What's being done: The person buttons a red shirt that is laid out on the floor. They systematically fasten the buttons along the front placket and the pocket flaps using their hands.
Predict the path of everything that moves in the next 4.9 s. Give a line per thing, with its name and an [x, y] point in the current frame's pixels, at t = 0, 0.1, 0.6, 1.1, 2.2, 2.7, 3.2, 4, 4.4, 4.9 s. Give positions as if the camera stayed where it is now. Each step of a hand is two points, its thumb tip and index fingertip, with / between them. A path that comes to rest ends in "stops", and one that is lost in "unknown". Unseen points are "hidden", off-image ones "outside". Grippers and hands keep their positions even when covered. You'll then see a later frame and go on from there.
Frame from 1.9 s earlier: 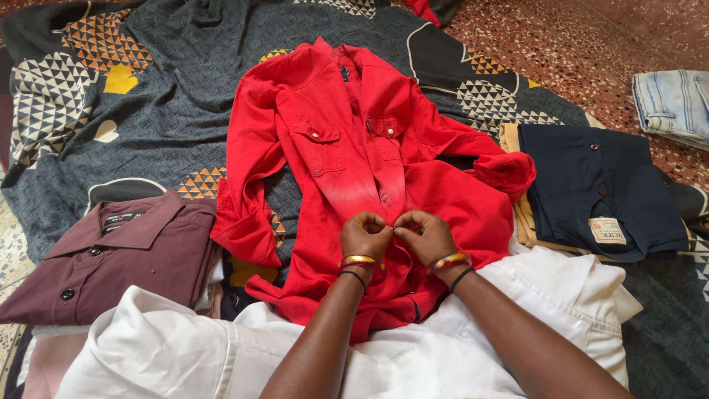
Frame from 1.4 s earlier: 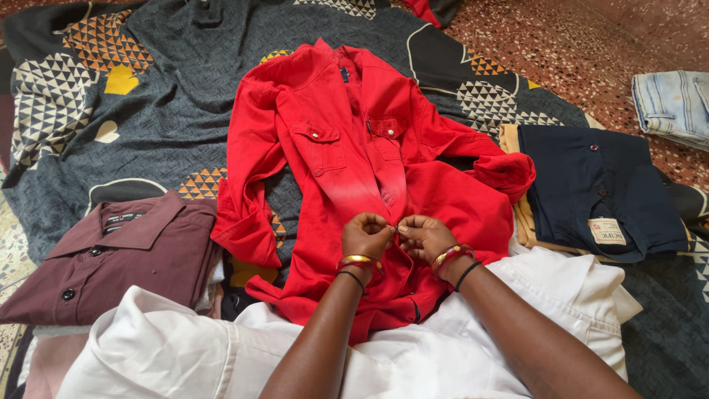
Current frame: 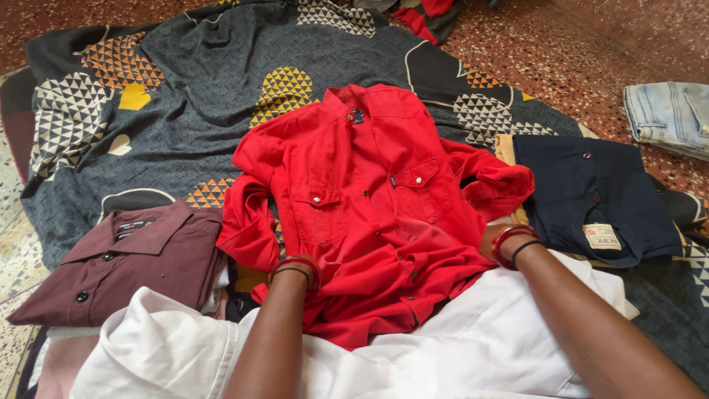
left hand: [334, 214]/[328, 208] [337, 217]/[331, 214] [383, 270]/[388, 268] [377, 241]/[381, 229] [386, 222]/[385, 220] [389, 214]/[388, 213] [395, 223]/[394, 223] [396, 228]/[394, 225] [395, 225]/[393, 223] [387, 220]/[386, 219]
right hand: [491, 248]/[494, 250] [490, 253]/[494, 253] [419, 246]/[407, 246] [409, 250]/[419, 235] [425, 225]/[421, 222] [414, 231]/[412, 227] [414, 225]/[410, 221] [409, 223]/[410, 219] [404, 223]/[406, 217] [402, 220]/[397, 214]

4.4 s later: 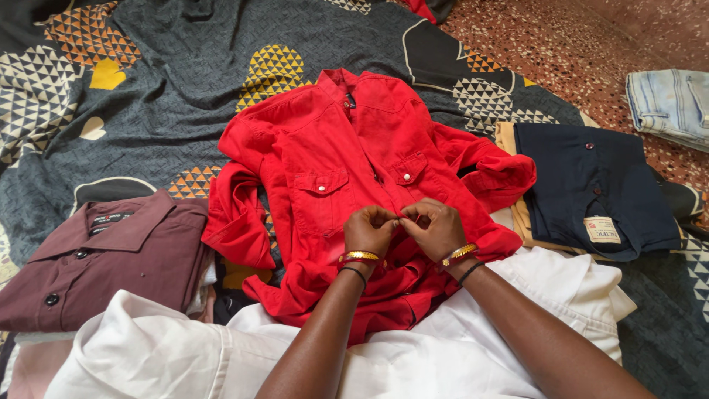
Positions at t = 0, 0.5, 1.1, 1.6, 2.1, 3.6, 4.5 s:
left hand: [394, 221]/[392, 219] [385, 216]/[384, 214] [388, 215]/[387, 218] [386, 216]/[387, 220] [385, 216]/[385, 218] [392, 233]/[393, 232] [333, 232]/[333, 220]
right hand: [403, 220]/[406, 213] [402, 216]/[396, 209] [395, 223]/[397, 217] [395, 223]/[398, 217] [392, 222]/[396, 215] [406, 224]/[394, 211] [443, 219]/[437, 185]

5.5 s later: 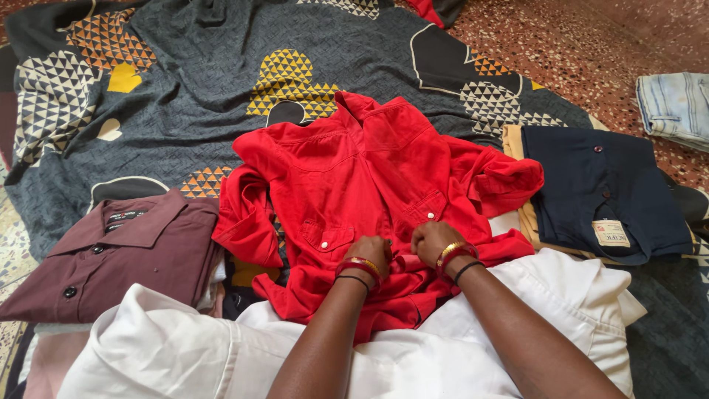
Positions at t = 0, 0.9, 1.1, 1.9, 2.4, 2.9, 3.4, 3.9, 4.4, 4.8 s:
left hand: [388, 252]/[390, 259] [390, 248]/[388, 242] [385, 245]/[387, 241] [390, 232]/[387, 232] [393, 234]/[388, 234] [393, 226]/[390, 225] [391, 217]/[391, 216] stops
right hand: [424, 243]/[416, 248] [405, 231]/[408, 230] [398, 226]/[401, 224] [401, 234]/[397, 232] [399, 233]/[402, 229] [401, 227]/[401, 219] stops

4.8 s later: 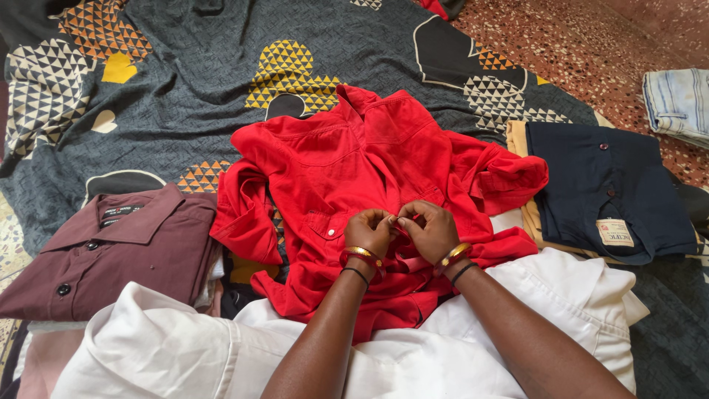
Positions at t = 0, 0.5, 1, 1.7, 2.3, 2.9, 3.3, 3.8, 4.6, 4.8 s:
left hand: [392, 214]/[395, 217] [391, 216]/[393, 218] [389, 217]/[378, 209] [378, 219]/[369, 211] [418, 264]/[422, 259] [413, 262]/[419, 257] [413, 261]/[419, 256] [413, 261]/[419, 257] [416, 260]/[422, 257] [416, 255]/[422, 252]
right hand: [402, 220]/[402, 215] [401, 219]/[397, 214] [399, 225]/[395, 213] [445, 231]/[438, 230] [433, 231]/[426, 208] [428, 212]/[427, 207] [426, 222]/[424, 218] [426, 220]/[424, 218] [428, 228]/[427, 218] [425, 227]/[426, 218]

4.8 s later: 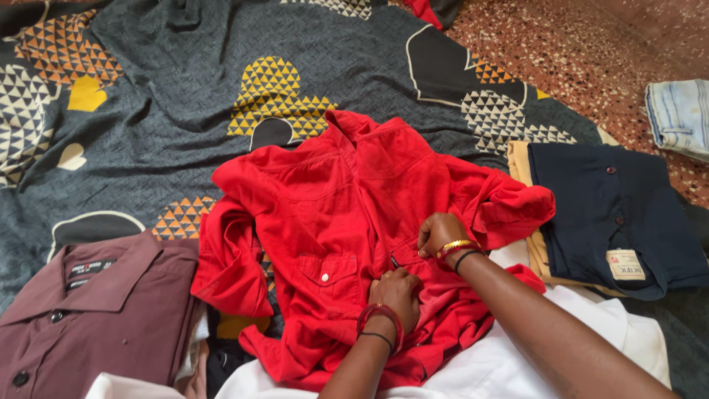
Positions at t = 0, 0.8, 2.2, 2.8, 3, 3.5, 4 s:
left hand: [415, 292]/[420, 287] [347, 260]/[350, 250] [331, 303]/[304, 272] [328, 298]/[302, 270] [329, 297]/[304, 269] [334, 307]/[302, 272] [332, 309]/[302, 275]
right hand: [422, 257]/[423, 247] [414, 251]/[413, 247] [329, 276]/[331, 274] [325, 287]/[327, 285] [328, 280]/[325, 279] [331, 283]/[329, 276] [330, 284]/[330, 276]

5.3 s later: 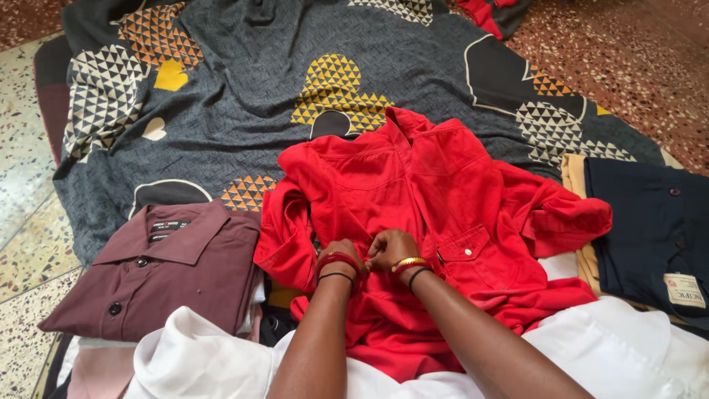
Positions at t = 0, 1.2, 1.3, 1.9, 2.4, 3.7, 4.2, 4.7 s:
red button-up shirt: [414, 238] [415, 259] [416, 264] [415, 270] [416, 275] [422, 268] stops
left hand: [371, 270]/[346, 254] [325, 251]/[320, 221] [329, 256]/[325, 235] [382, 300]/[403, 255] [397, 293]/[409, 283] [427, 247]/[426, 245] [424, 225]/[421, 214] [414, 236]/[426, 220]
right hand: [370, 265]/[374, 257] [532, 249]/[516, 241] [532, 261]/[517, 256] [471, 285]/[440, 265] [444, 288]/[442, 282] [463, 259]/[457, 253] [478, 238]/[465, 220] [471, 238]/[475, 227]

